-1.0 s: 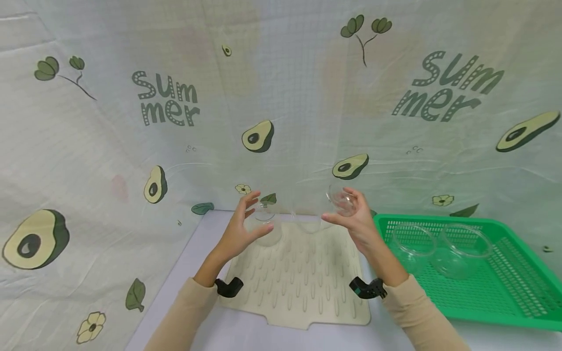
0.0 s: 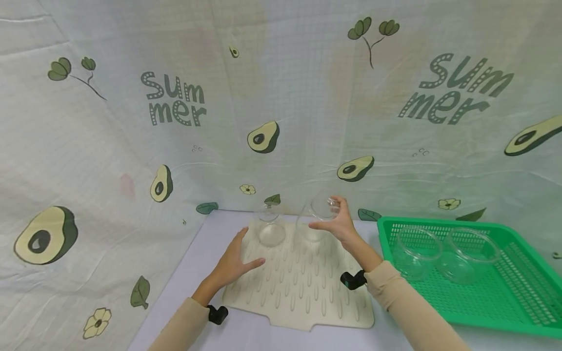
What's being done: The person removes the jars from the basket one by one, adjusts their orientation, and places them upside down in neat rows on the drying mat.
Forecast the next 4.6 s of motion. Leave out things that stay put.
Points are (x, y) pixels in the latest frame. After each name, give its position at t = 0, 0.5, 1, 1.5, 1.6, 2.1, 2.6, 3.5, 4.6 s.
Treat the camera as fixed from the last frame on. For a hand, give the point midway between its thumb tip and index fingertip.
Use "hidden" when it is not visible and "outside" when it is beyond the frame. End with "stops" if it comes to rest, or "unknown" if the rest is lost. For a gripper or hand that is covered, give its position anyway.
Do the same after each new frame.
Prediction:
left hand: (255, 246) (257, 257) (257, 263) (255, 267) (254, 268) unknown
right hand: (324, 211) (319, 219) (323, 219) (324, 220) (323, 220) (324, 219) (331, 209) (383, 194) (470, 198)

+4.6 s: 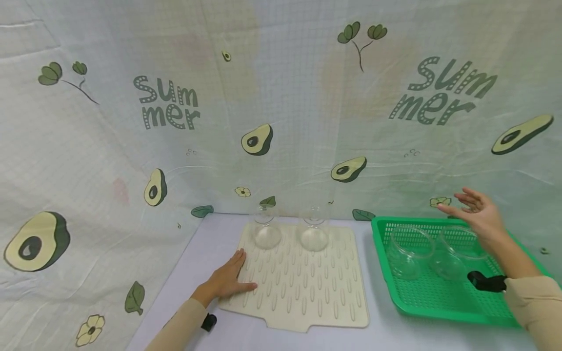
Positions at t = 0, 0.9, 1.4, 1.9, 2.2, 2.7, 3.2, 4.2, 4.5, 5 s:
clear plastic jar: (459, 253) (459, 253) (459, 253) (459, 253) (459, 253) (459, 254) (460, 253) (473, 247) (482, 240) (484, 230)
right hand: (460, 197) (490, 227) (487, 240) (481, 250) (473, 254) (470, 254) (469, 252) (484, 243) (489, 236) (489, 227)

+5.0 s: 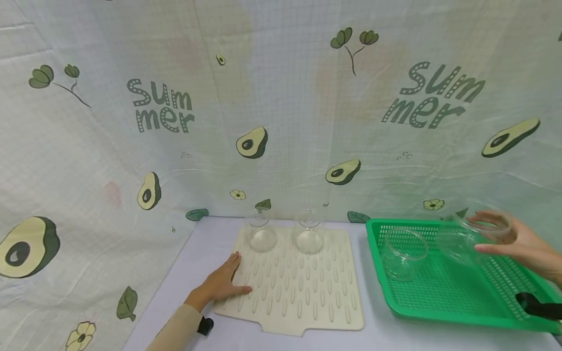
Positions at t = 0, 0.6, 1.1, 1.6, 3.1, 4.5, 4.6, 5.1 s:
clear plastic jar: (474, 231) (451, 226) (421, 224) (394, 225) (330, 239) (328, 244) (329, 243) (328, 239)
left hand: (245, 276) (245, 271) (250, 257) (265, 240) (323, 229) (327, 242) (325, 241) (315, 232)
right hand: (480, 229) (458, 223) (431, 221) (403, 224) (333, 243) (335, 250) (337, 247) (359, 227)

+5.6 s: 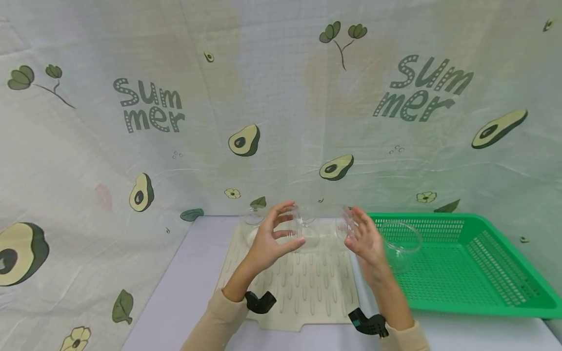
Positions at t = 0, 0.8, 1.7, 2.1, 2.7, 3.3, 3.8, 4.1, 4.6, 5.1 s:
clear plastic jar: (321, 229) (320, 228) (314, 229) (312, 228) (310, 232) (299, 240) (278, 250) (272, 253) (264, 256) (256, 260)
left hand: (301, 223) (299, 221) (291, 225) (282, 226) (258, 233) (241, 252) (236, 269) (234, 277) (236, 288) (236, 290)
right hand: (352, 224) (335, 231) (331, 230) (331, 228) (325, 229) (305, 237) (285, 247) (279, 250) (268, 251) (258, 257)

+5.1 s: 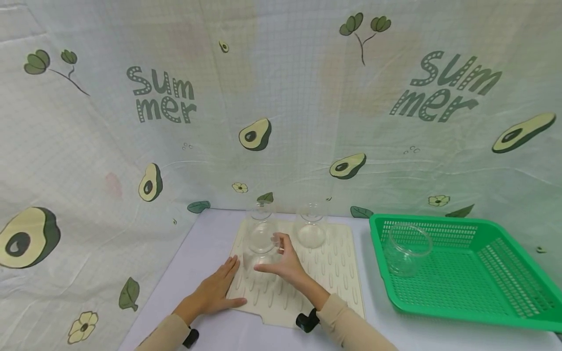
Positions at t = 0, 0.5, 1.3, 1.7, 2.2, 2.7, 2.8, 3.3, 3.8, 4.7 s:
right hand: (265, 253) (261, 256) (259, 260) (264, 255) (273, 245) (293, 230) (299, 226) (341, 209) (387, 209) (431, 227)

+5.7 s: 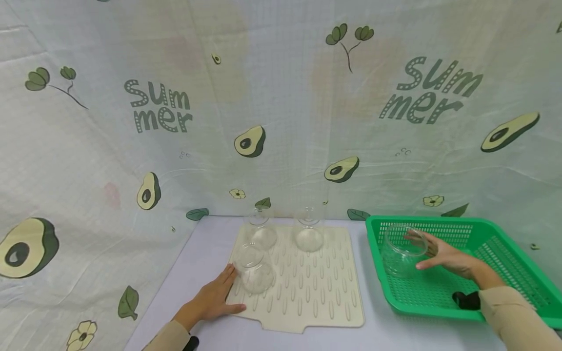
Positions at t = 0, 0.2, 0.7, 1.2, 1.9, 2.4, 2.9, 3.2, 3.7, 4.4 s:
clear plastic jar: (404, 252) (404, 252) (406, 251) (408, 247) (428, 234) (434, 229) (422, 224) (412, 222) (395, 224) (361, 223)
left hand: (240, 292) (240, 292) (240, 291) (241, 291) (239, 291) (229, 277) (223, 253) (233, 243) (260, 232) (305, 224)
right hand: (419, 250) (417, 250) (413, 251) (416, 247) (435, 232) (439, 225) (429, 218) (420, 218) (400, 219) (367, 230)

